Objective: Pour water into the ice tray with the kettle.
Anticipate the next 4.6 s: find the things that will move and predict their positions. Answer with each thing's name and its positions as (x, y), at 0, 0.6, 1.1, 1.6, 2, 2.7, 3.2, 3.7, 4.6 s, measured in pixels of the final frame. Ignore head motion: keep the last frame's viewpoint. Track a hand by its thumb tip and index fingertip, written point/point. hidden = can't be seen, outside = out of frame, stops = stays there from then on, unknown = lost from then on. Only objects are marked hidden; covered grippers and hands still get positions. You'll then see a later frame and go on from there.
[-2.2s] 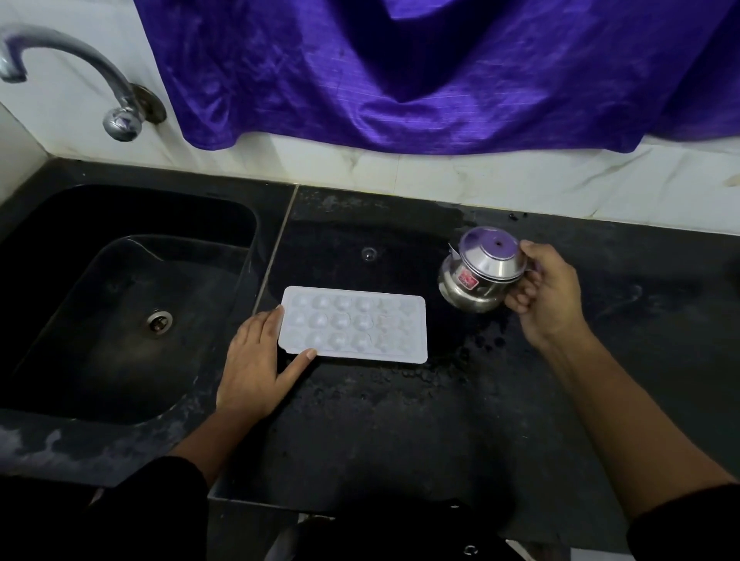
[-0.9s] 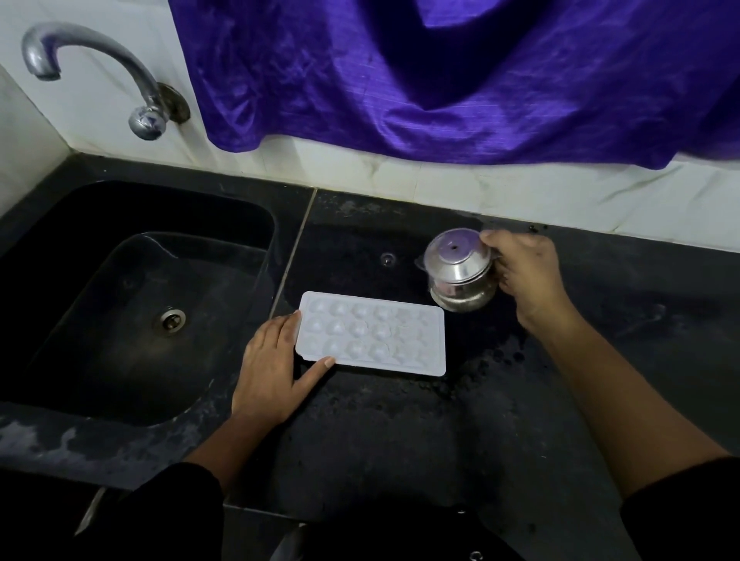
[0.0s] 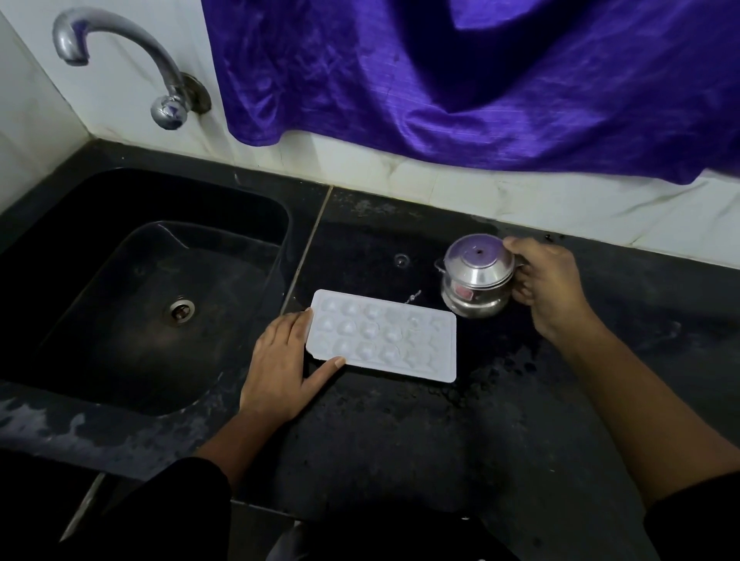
small steel kettle: (478, 276) (425, 283) (452, 262) (412, 276) (411, 272) (381, 266) (389, 257) (394, 251) (409, 257)
right hand: (504, 240)/(511, 264) (420, 244)/(452, 268) (476, 223)/(484, 244) (403, 239)/(434, 261) (406, 234)/(434, 255) (373, 230)/(403, 249) (386, 216)/(410, 241) (397, 208)/(419, 236) (433, 211)/(441, 238)

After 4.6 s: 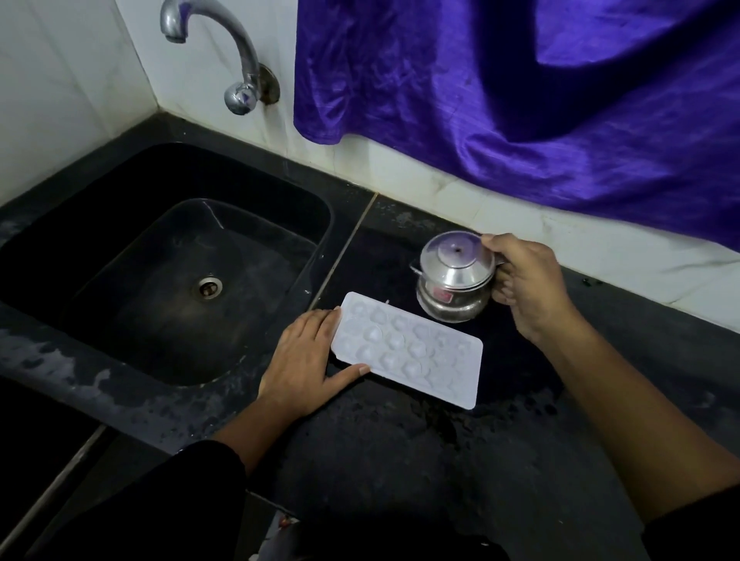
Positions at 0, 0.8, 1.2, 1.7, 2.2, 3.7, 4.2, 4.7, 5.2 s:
small steel kettle: (456, 276) (423, 305) (476, 293) (463, 310) (463, 311) (523, 327) (539, 330) (505, 338) (595, 335)
right hand: (487, 236)/(494, 263) (422, 264)/(452, 291) (510, 257)/(518, 285) (463, 275)/(496, 304) (468, 273)/(498, 303) (551, 291)/(546, 320) (546, 294)/(570, 331) (502, 300)/(528, 332) (638, 311)/(647, 346)

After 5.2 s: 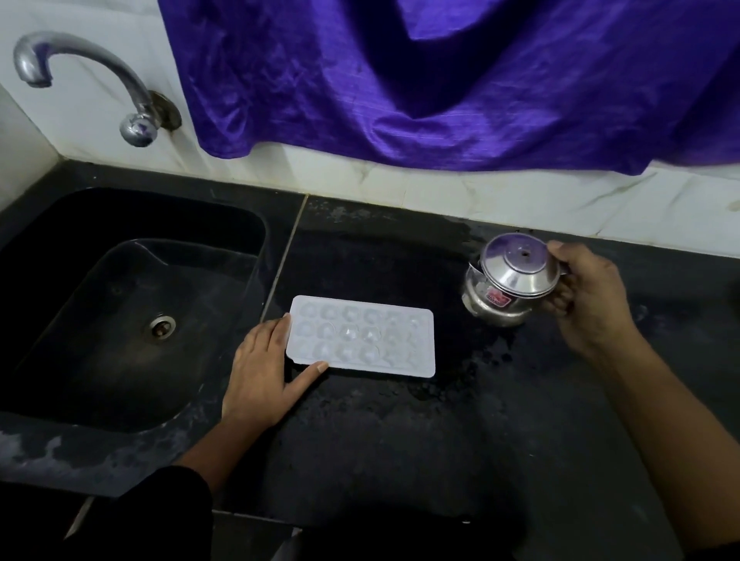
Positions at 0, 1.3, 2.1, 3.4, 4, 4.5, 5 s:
small steel kettle: (511, 279) (532, 289) (481, 326) (456, 317) (435, 305) (413, 313) (439, 288)
right hand: (542, 248)/(551, 277) (572, 256)/(583, 292) (473, 289)/(511, 317) (453, 279)/(485, 308) (426, 271)/(465, 295) (400, 278)/(434, 300) (451, 245)/(473, 278)

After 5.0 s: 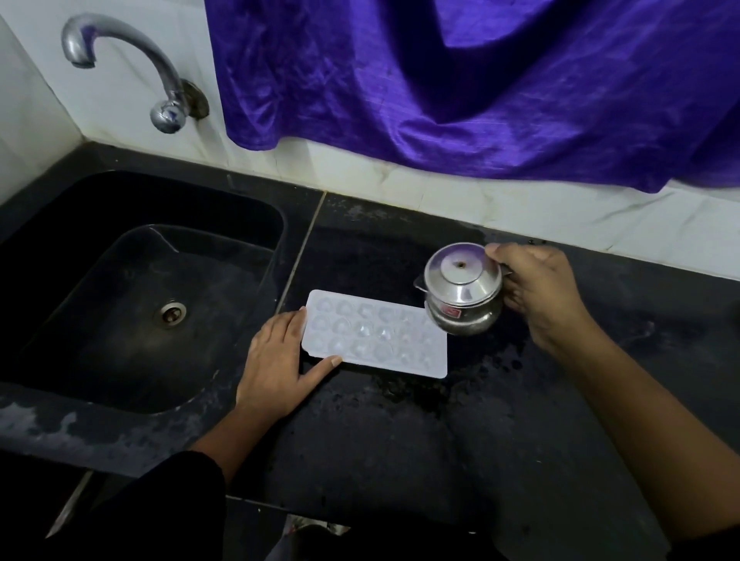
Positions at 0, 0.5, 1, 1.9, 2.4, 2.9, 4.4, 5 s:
small steel kettle: (462, 289) (393, 317) (442, 298) (369, 304) (408, 267) (340, 306) (410, 224) (412, 231)
right hand: (478, 248)/(498, 282) (376, 285)/(402, 304) (453, 255)/(470, 288) (352, 271)/(387, 292) (421, 223)/(440, 250) (317, 275)/(348, 293) (411, 230)/(401, 241) (442, 264)/(442, 275)

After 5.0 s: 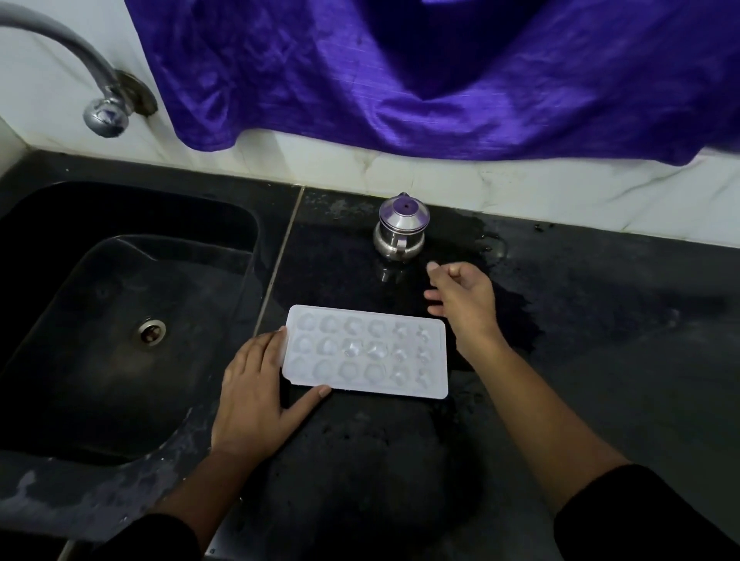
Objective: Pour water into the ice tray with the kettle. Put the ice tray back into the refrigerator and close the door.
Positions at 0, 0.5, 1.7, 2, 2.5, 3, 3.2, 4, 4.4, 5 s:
white ice tray: (365, 350) (365, 350) (41, 422) outside outside outside outside hidden hidden hidden
left hand: (323, 384)/(282, 331) (285, 354)/(282, 324) outside outside outside unknown
right hand: (436, 269)/(437, 282) (445, 357)/(440, 351) (169, 367)/(163, 362) (16, 395)/(6, 396) outside outside outside unknown

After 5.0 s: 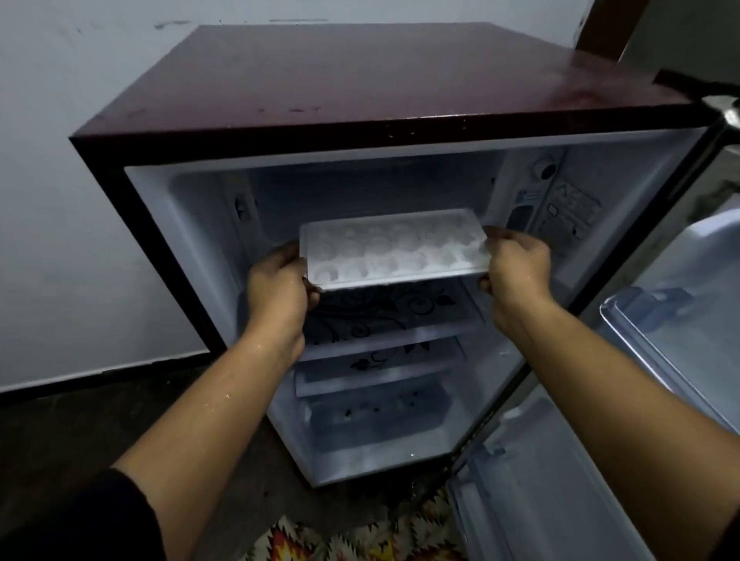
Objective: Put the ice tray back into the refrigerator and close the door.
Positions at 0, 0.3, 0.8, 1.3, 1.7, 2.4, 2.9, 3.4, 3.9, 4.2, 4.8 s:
white ice tray: (394, 248) (382, 232) (378, 216) (375, 208) (367, 195) stops
maroon refrigerator door: (647, 387) (647, 387) (647, 387) (647, 387) (647, 387) (647, 387) (647, 387) (647, 387) outside outside (626, 529)
left hand: (305, 264)/(307, 238) (297, 252)/(310, 226) (293, 242)/(291, 222) (341, 276)/(323, 234) (355, 268)/(320, 216) (392, 404)/(348, 317) outside unknown
right hand: (489, 250)/(476, 230) (474, 227)/(459, 221) (472, 220)/(465, 206) (435, 245)/(447, 211) (406, 239)/(434, 202) (435, 395)/(469, 348) outside unknown

